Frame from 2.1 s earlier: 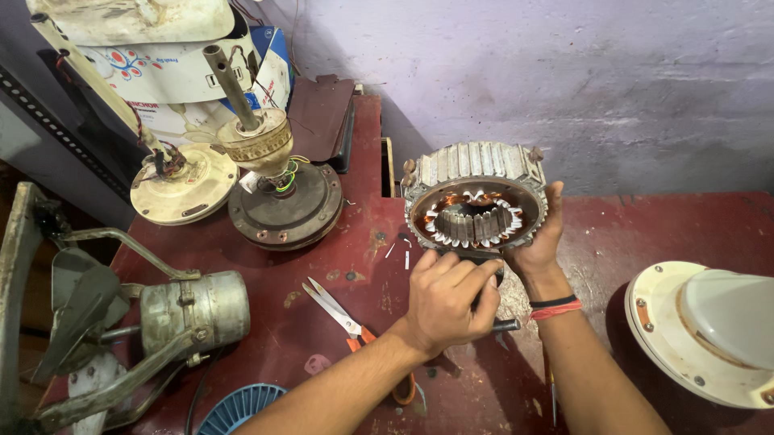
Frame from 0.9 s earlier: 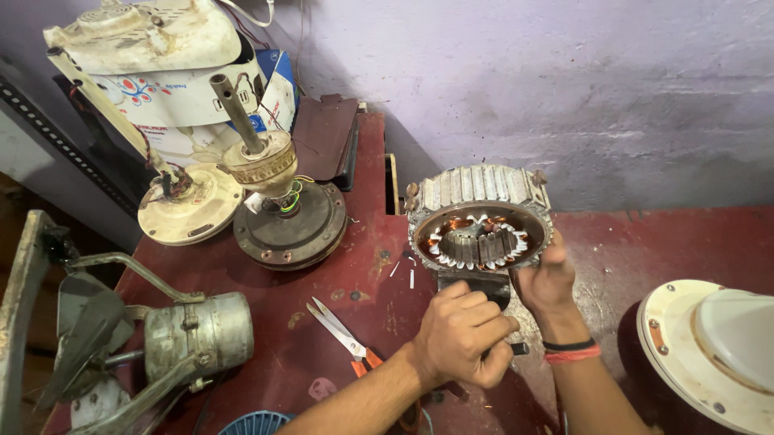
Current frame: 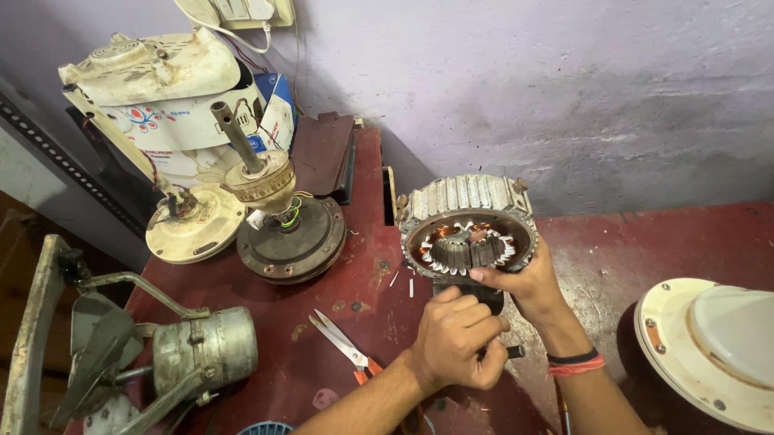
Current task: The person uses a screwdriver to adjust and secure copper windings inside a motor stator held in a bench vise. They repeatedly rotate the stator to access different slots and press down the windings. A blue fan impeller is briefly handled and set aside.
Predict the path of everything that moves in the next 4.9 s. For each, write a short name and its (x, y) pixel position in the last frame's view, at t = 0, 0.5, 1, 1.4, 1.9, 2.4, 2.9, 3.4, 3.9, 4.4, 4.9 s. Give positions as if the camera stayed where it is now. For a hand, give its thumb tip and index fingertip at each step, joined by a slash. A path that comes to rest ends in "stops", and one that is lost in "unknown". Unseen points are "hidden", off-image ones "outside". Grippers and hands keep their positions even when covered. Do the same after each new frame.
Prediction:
left hand: (492, 341)/(499, 331) (485, 320)/(488, 303) (471, 287)/(470, 272) (468, 300)/(468, 290) (467, 308)/(471, 290) (470, 308)/(471, 292) (463, 299)/(467, 282) (461, 295)/(463, 284) (421, 286)/(409, 302) (394, 265)/(390, 275) (430, 308)/(427, 294)
right hand: (474, 274)/(484, 228) (474, 280)/(482, 225) (493, 272)/(495, 222) (491, 278)/(492, 229) (499, 280)/(492, 237) (498, 279)/(495, 233) (494, 279)/(494, 233) (490, 283)/(490, 241) (475, 285)/(488, 237) (488, 282)/(496, 231) (511, 282)/(517, 231)

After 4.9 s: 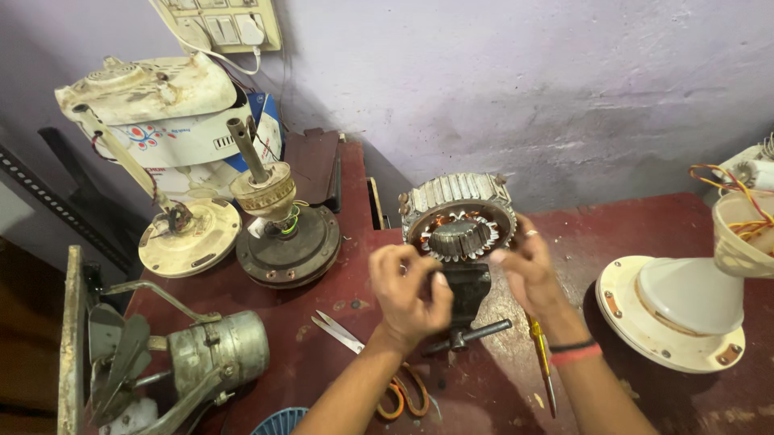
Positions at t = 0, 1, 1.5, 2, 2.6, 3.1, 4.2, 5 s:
left hand: (436, 277)/(432, 267) (467, 300)/(489, 267) (466, 306)/(483, 266) (446, 295)/(454, 267) (453, 300)/(456, 245) (467, 280)/(453, 245) (376, 217)/(395, 221) (414, 195)/(444, 198)
right hand: (496, 257)/(497, 216) (497, 313)/(495, 312) (500, 309)/(504, 301) (488, 266)/(495, 259) (469, 250)/(479, 251) (480, 283)/(488, 278) (469, 261)/(475, 261) (467, 262)/(471, 262)

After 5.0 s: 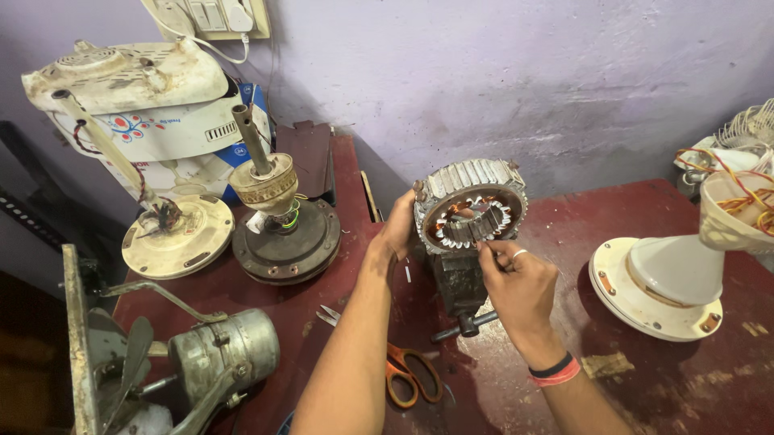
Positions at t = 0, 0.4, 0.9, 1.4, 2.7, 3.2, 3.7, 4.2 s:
right hand: (483, 244)/(485, 244) (482, 251)/(485, 243) (480, 250)/(484, 246) (475, 254)/(481, 249) (491, 236)/(497, 232) (498, 242)/(504, 240) stops

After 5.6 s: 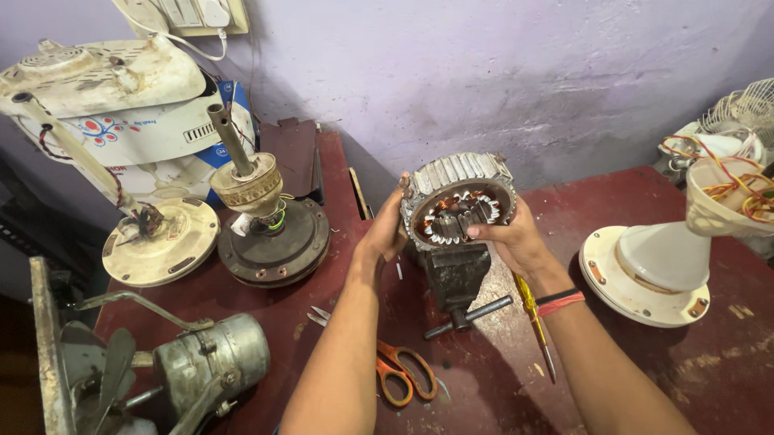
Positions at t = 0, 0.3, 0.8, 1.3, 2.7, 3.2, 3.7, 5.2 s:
left hand: (402, 177)/(430, 180) (399, 176)/(429, 180) (348, 157)/(364, 159) (480, 266)/(480, 250) (473, 270)/(478, 250) (471, 269)/(476, 248) (468, 268)/(476, 246) (484, 282)/(496, 235)
right hand: (468, 234)/(469, 188) (475, 244)/(473, 203) (476, 247)/(475, 202) (483, 240)/(479, 202) (484, 238)/(484, 193) (480, 241)/(473, 205) (479, 241)/(470, 201) (521, 284)/(520, 273)

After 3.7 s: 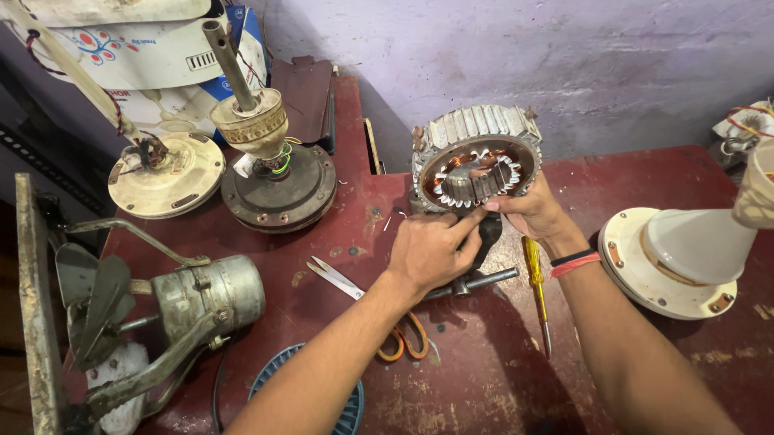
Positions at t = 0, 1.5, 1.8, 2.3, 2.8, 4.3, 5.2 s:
left hand: (473, 230)/(485, 208) (489, 247)/(509, 197) (488, 247)/(507, 201) (491, 250)/(516, 207) (486, 247)/(500, 211) (468, 236)/(472, 188) (488, 210)/(472, 183)
right hand: (490, 204)/(487, 161) (528, 254)/(530, 243) (542, 277)/(541, 270) (543, 281)/(545, 274) (524, 235)/(533, 227) (500, 213)/(506, 211) (507, 214)/(509, 211)

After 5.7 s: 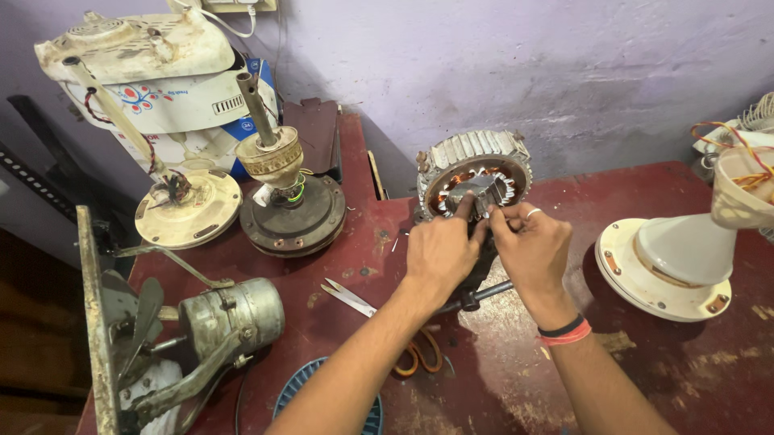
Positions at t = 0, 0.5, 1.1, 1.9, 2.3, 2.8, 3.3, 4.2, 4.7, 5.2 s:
left hand: (485, 224)/(467, 192) (483, 224)/(463, 187) (494, 231)/(495, 203) (515, 246)/(497, 230) (508, 238)/(492, 230) (508, 263)/(494, 246) (502, 234)/(495, 245) (488, 223)/(489, 245) (488, 215)/(485, 243) (496, 223)/(496, 243)
right hand: (493, 207)/(500, 212) (501, 209)/(506, 213) (500, 210)/(504, 214) (503, 206)/(500, 215) (500, 207)/(503, 215) (498, 203)/(505, 210) (529, 179)/(530, 176) (492, 208)/(482, 166) (494, 206)/(486, 169) (497, 207)/(487, 177)

